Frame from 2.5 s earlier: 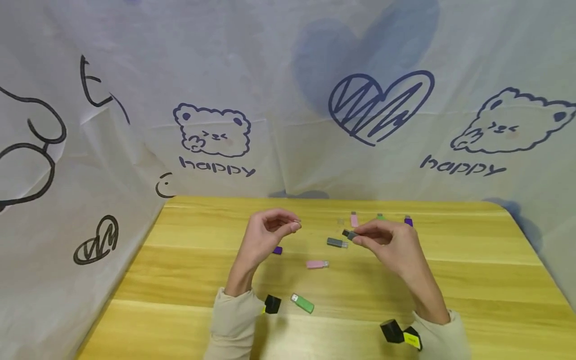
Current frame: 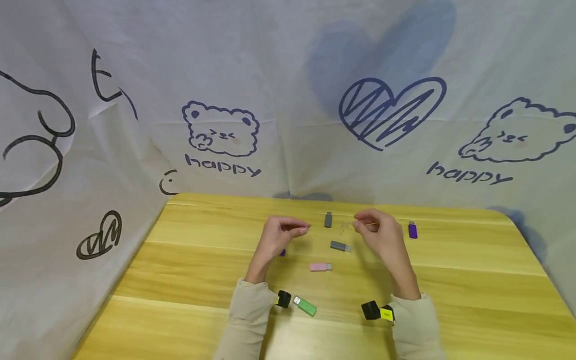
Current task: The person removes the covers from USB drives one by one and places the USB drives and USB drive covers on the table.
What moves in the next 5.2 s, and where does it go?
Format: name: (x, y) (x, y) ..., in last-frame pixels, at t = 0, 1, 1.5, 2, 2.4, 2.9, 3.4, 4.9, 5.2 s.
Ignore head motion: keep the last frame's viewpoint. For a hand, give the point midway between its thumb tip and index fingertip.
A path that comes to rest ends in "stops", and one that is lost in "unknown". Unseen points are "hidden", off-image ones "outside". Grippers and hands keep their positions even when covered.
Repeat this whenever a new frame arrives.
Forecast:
gray USB drive: (339, 246) (339, 246) (339, 246) (339, 246) (335, 248) (340, 243) (345, 230) (332, 232) (336, 233)
clear USB drive cover: (348, 249) (348, 249) hidden hidden hidden hidden (342, 240) (326, 230) (319, 226)
left hand: (305, 226) (316, 217) (310, 210) (301, 219) (304, 225) (306, 225) (315, 226) (325, 227) (315, 221)
right hand: (349, 218) (344, 230) (340, 234) (333, 241) (332, 243) (334, 240) (339, 223) (330, 231) (337, 231)

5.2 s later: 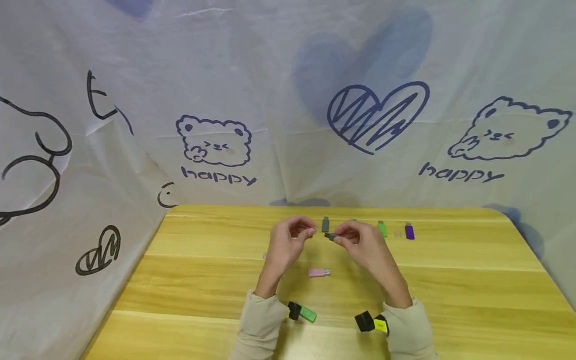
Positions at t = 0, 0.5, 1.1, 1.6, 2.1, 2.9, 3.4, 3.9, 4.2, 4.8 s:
gray USB drive: (331, 237) (348, 231) (331, 239) (325, 248) stops
clear USB drive cover: (314, 231) (292, 226) (292, 228) (296, 233) (299, 236) (314, 249) stops
left hand: (310, 226) (290, 221) (290, 224) (295, 229) (299, 232) (311, 242) (310, 241) (300, 231) (296, 230) (295, 229)
right hand: (332, 235) (346, 228) (330, 233) (322, 242) (325, 240) (350, 231) (350, 231) (321, 246) (312, 259) (309, 270)

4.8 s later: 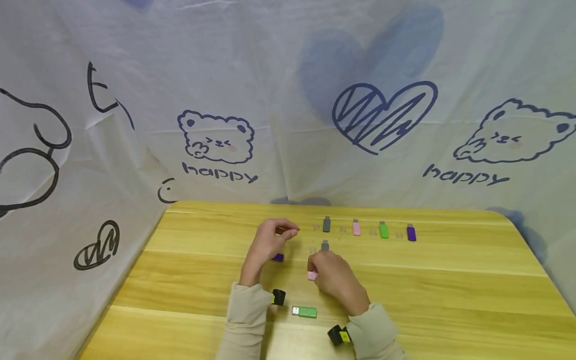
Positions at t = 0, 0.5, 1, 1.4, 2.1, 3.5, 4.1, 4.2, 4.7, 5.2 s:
pink USB drive: (312, 275) (332, 246) (344, 229) (335, 230) (334, 234) (370, 233) (359, 253) stops
clear USB drive cover: hidden hidden (338, 238) (328, 230) (328, 232) (307, 222) (321, 233) (324, 235) (338, 246) (344, 252)
left hand: (296, 228) (300, 228) (328, 236) (324, 227) (325, 228) (305, 220) (319, 230) (321, 232) (334, 240) (342, 246)
right hand: (309, 270) (324, 243) (338, 223) (335, 227) (329, 232) (363, 231) (356, 247) (356, 248) (361, 244) (383, 239)

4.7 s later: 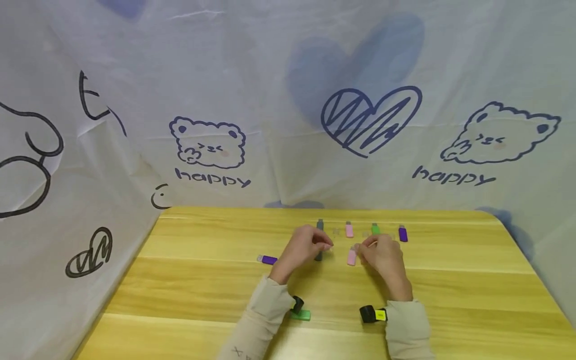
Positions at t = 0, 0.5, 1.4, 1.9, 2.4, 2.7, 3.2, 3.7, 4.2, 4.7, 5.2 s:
green USB drive: (301, 315) (301, 315) (301, 315) (301, 315) (301, 315) (297, 314) (300, 316) (328, 262) (331, 249) stops
clear USB drive cover: (289, 313) (289, 313) (289, 313) (289, 313) (289, 313) (289, 313) (290, 317) (318, 259) (321, 247) stops
left hand: (327, 242) (335, 248) (314, 233) (293, 226) (286, 224) (283, 223) (283, 224) (296, 229) (316, 242) stops
right hand: (353, 245) (374, 240) (366, 235) (347, 237) (308, 277) (294, 300) (295, 309) (321, 258) (325, 246) stops

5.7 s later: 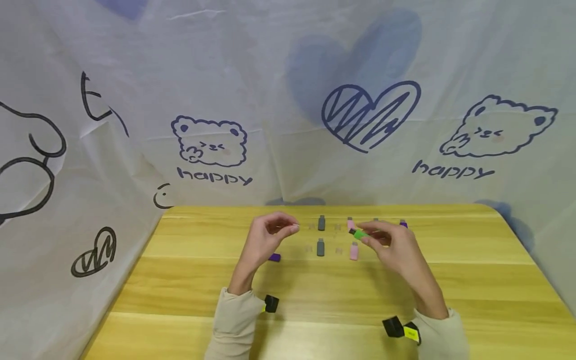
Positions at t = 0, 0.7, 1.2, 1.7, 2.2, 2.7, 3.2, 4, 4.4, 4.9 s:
green USB drive: (358, 234) (390, 245) (385, 254) stops
clear USB drive cover: (297, 227) (311, 235) (327, 243) (362, 242) (374, 251) (373, 252) stops
left hand: (296, 224) (310, 232) (324, 240) (357, 238) (369, 245) (368, 247) (335, 226) (266, 205) (251, 210) (248, 209)
right hand: (355, 230) (384, 238) (380, 247) (385, 244) (407, 239) (410, 240) (399, 226) (313, 228) (272, 239) (270, 251)

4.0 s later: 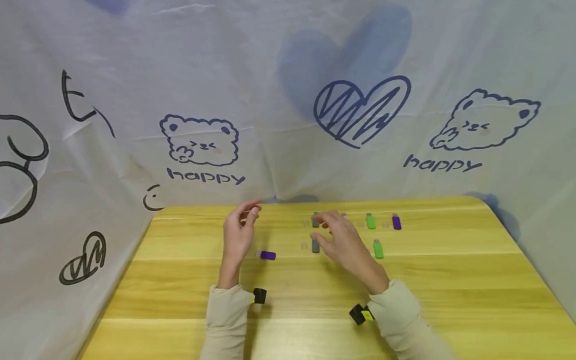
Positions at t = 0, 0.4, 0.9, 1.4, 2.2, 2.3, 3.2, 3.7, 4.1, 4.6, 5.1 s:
purple USB drive: (267, 255) (267, 255) (263, 254) (270, 252) (319, 238) (318, 237) (315, 237) (315, 237) (315, 238) (313, 241) (333, 235)
clear USB drive cover: (257, 254) (257, 254) (258, 254) (264, 252) (310, 237) (310, 237) (308, 235) (307, 235) (307, 235) (305, 236) (287, 228)
left hand: (260, 203) (245, 210) (241, 209) (247, 210) (298, 227) (303, 229) (306, 231) (306, 231) (306, 231) (304, 233) (290, 225)
right hand: (308, 225) (267, 237) (265, 249) (269, 249) (313, 234) (313, 234) (313, 232) (313, 234) (313, 235) (310, 238) (329, 233)

